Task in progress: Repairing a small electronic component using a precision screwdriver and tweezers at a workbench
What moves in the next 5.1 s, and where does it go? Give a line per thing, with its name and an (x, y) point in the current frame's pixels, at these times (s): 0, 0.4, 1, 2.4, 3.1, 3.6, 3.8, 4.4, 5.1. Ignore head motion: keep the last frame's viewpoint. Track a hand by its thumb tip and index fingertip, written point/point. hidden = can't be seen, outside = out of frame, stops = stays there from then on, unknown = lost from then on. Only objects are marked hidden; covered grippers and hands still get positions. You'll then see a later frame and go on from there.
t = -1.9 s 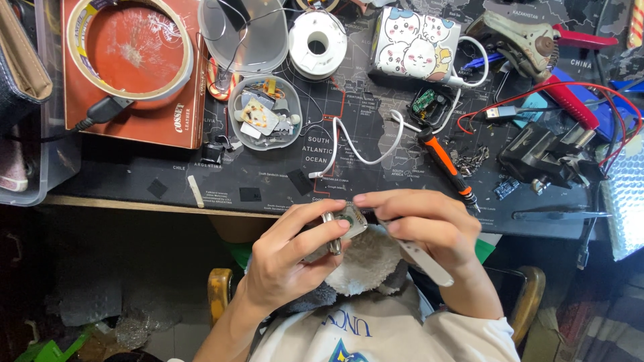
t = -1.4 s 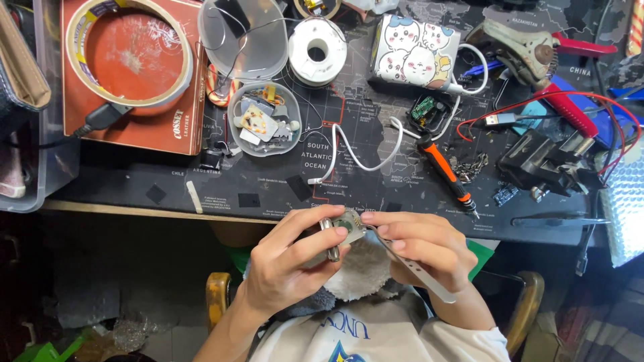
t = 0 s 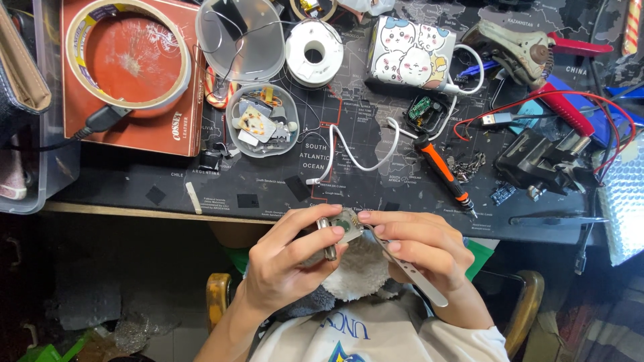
small silver smartwatch body: (340, 229) (334, 235) (300, 271) (334, 265) (336, 264) (335, 263) (335, 263) (354, 240) (339, 255)
perforated silver tweezers: (406, 267) (419, 258) (403, 206) (436, 225) (437, 225) (437, 224) (437, 224) (428, 232) (435, 209)
left hand: (343, 248)/(337, 232) (342, 252)/(331, 235) (304, 307)/(293, 247) (346, 295)/(334, 236) (342, 292)/(337, 239) (340, 293)/(336, 240) (340, 293)/(336, 239) (360, 254)/(350, 237) (355, 274)/(336, 240)
right hand: (386, 254)/(394, 245) (408, 258)/(410, 246) (393, 219)/(402, 194) (428, 236)/(453, 228) (427, 228)/(454, 219) (427, 228)/(453, 218) (424, 228)/(451, 216) (410, 231)/(434, 222) (429, 221)/(433, 199)

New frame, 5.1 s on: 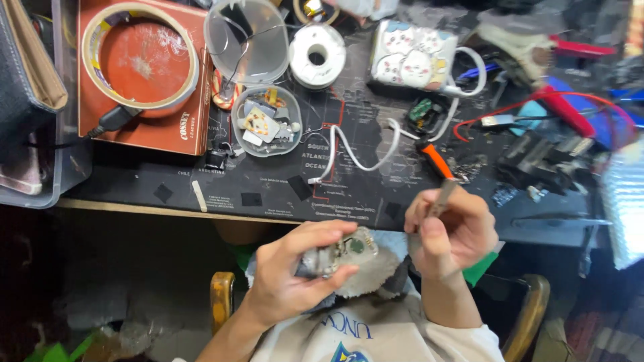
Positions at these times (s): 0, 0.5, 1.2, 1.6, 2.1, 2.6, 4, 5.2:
small silver smartwatch body: (339, 252) (326, 304) (349, 334) (349, 336) (345, 306) (343, 301) (341, 295) (342, 270)
perforated silver tweezers: (436, 209) (368, 198) stops
left hand: (355, 272)/(336, 237) (344, 335)/(315, 281) (363, 361)/(347, 319) outside/(339, 311) (357, 342)/(340, 281) (359, 325)/(345, 288) (362, 337)/(347, 261) (363, 305)/(351, 242)
right hand: (429, 220)/(434, 198) (366, 268)/(365, 235) (371, 353)/(365, 293) outside/(364, 295) (367, 333)/(364, 279) (355, 315)/(363, 267) (348, 306)/(357, 268) (344, 275)/(360, 250)

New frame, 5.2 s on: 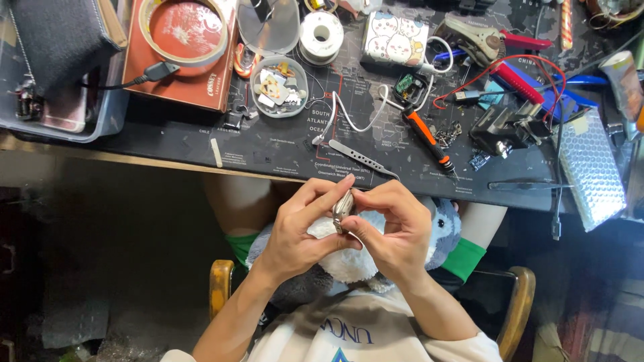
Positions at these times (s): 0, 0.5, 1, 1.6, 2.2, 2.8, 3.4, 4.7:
small silver smartwatch body: (343, 210) (351, 214) (361, 218) (342, 206) (326, 195) (279, 174) (299, 172) (290, 161)
white charging cable: (360, 130) (360, 130) (360, 130) (360, 130) (360, 130) (360, 130) (361, 140) (343, 127)
gray and white plush toy: (350, 259) (350, 259) (350, 259) (350, 259) (350, 259) (350, 259) (350, 259) (349, 279)
left hand: (362, 240)/(351, 178) (357, 229)/(361, 180) (364, 230)/(366, 196) (346, 216)/(344, 195) (331, 204)/(330, 182) (289, 175)/(280, 162) (304, 173)/(300, 161) (297, 160)/(291, 148)
right hand: (345, 217)/(358, 195) (349, 219)/(368, 200) (376, 216)/(372, 207) (355, 210)/(350, 201) (338, 200)/(335, 193) (333, 134)/(316, 127) (322, 159)/(316, 152) (382, 331)/(366, 277)

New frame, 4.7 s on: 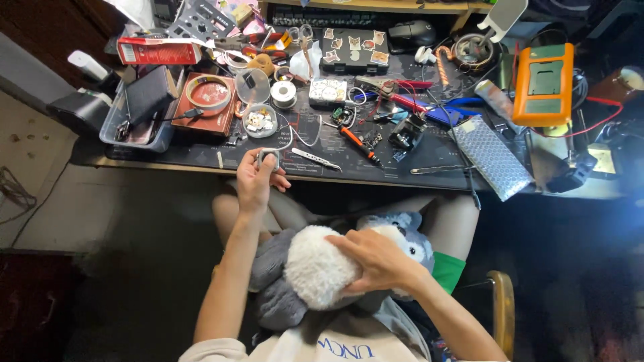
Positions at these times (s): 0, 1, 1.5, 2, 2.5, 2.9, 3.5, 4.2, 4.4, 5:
orange and black precision screwdriver: (358, 143) (352, 106) (302, 139) (307, 121) (311, 159) (313, 163) (311, 159) (309, 157) (311, 163) (315, 167)
white charging cable: (308, 145) (312, 149) (319, 149) (320, 147) stops
gray and white plush toy: (325, 267) (324, 249) stops
right hand: (345, 291)/(324, 238) (352, 108)/(363, 72) (303, 143)/(318, 117) (311, 125)/(332, 95) (324, 159)/(322, 145) (315, 164)/(325, 147) (316, 163)/(323, 143) (311, 158)/(319, 143) (324, 165)/(319, 152) (326, 169)/(316, 157)

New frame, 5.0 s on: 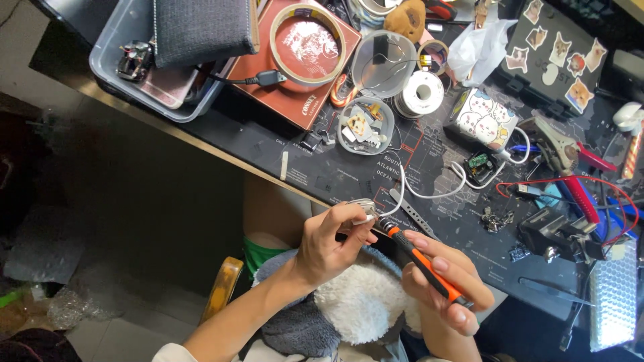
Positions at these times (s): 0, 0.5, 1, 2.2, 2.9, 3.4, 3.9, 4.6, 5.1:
orange and black precision screwdriver: (424, 263) (417, 262) (399, 253) (402, 219) (410, 231) (406, 219) (413, 220) (425, 222) (421, 223)
white charging cable: (427, 197) (426, 198) (423, 199) (418, 192) (424, 197) (410, 181) (424, 196) (415, 189) (427, 198)
left hand: (370, 227)/(363, 220) (372, 226)/(364, 219) (372, 225)/(362, 219) (371, 217)/(359, 209) (364, 218)/(354, 210) (368, 218)/(357, 209) (368, 217)/(357, 207) (370, 219)/(358, 210) (368, 219)/(357, 203)
right hand: (448, 294)/(447, 279) (418, 269)/(442, 304) (426, 299)/(432, 295) (413, 243)/(413, 233) (410, 256)/(387, 242) (398, 245)/(408, 225) (408, 248)/(397, 231) (432, 241)/(450, 233) (384, 218)/(391, 215)

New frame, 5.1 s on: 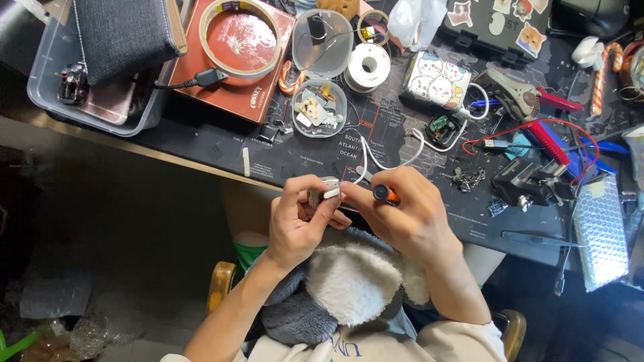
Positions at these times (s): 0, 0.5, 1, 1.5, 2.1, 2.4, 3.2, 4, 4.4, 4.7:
small silver smartwatch body: (324, 191) (324, 192) (326, 195) (321, 195) (323, 196) (322, 199) (336, 221) (339, 225) (341, 209) (336, 214)
orange and black precision screwdriver: (384, 194) (389, 202) (442, 256) (485, 267) (464, 250) (453, 239) (450, 237) (459, 241) (456, 233) (450, 229)
left hand: (336, 200)/(324, 186) (334, 202)/(325, 175) (334, 202)/(332, 183) (332, 204)/(328, 182) (331, 210)/(330, 176) (324, 207)/(331, 180) (351, 235)/(346, 202) (341, 229)/(364, 210) (357, 222)/(357, 193) (345, 212)/(361, 196)
right hand: (349, 195)/(353, 191) (353, 192)/(354, 198) (398, 240)/(391, 241) (446, 249)/(451, 237) (448, 238)/(467, 202) (436, 226)/(455, 190) (433, 222)/(451, 190) (443, 232)/(454, 196) (423, 232)/(434, 199) (415, 228)/(423, 197)

